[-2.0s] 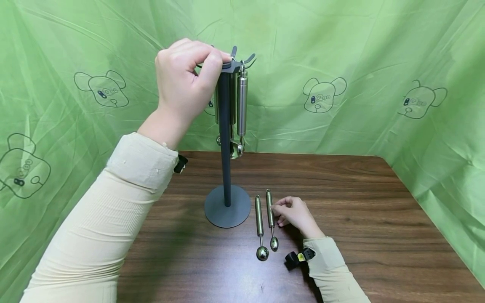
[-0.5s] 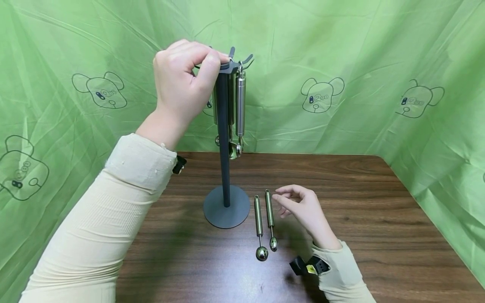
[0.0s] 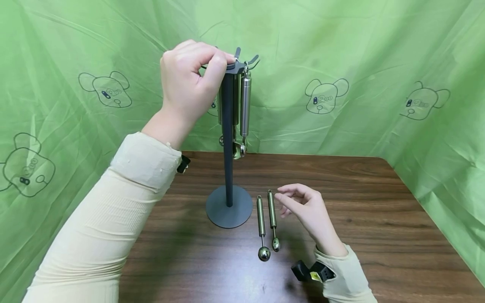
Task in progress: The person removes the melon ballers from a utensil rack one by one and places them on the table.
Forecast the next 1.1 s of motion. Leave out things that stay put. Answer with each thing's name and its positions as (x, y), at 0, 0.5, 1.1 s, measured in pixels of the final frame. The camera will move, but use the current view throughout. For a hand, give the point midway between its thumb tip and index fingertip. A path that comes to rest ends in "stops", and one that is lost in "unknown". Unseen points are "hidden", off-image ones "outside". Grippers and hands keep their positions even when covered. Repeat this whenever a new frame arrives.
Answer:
right hand: (277, 194) (271, 184) (266, 164)

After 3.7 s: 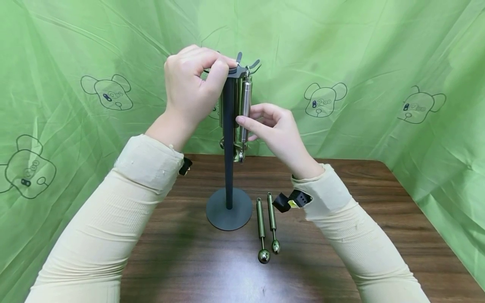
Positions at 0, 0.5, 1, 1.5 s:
steel melon baller with oval scoop: (245, 115) (248, 119) (252, 119) (262, 116)
right hand: (238, 117) (245, 123) (248, 121) (257, 119)

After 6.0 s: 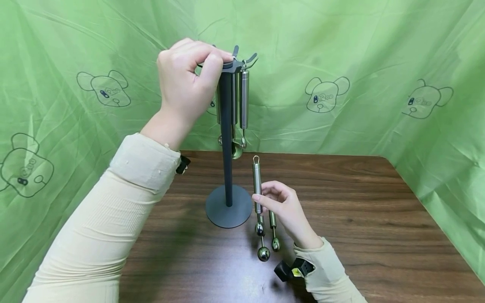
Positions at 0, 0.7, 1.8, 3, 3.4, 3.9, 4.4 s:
steel melon baller with oval scoop: (258, 194) (259, 194) (273, 198) (286, 197) (287, 199) stops
right hand: (254, 196) (255, 195) (270, 196) (283, 197) stops

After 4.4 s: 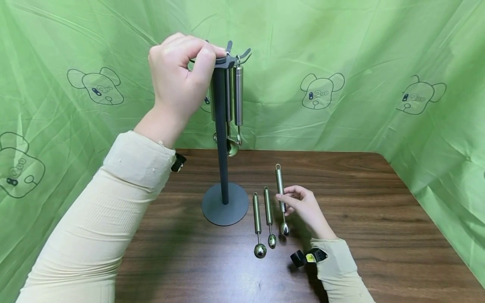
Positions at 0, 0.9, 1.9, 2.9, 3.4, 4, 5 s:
steel melon baller with oval scoop: (281, 199) (280, 201) (282, 205) (281, 213) (278, 212) (278, 213) (277, 217)
right hand: (279, 197) (277, 200) (280, 201) (278, 209) (277, 209) (277, 208) (279, 201)

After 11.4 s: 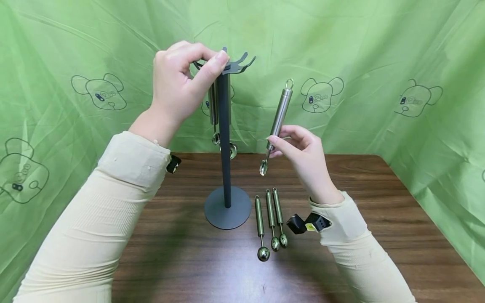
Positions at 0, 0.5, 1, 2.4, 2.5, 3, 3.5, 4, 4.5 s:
steel melon baller with fluted scoop: hidden (284, 143) (289, 157) (296, 185) (296, 186) (292, 191) (292, 197) (292, 203) (291, 208)

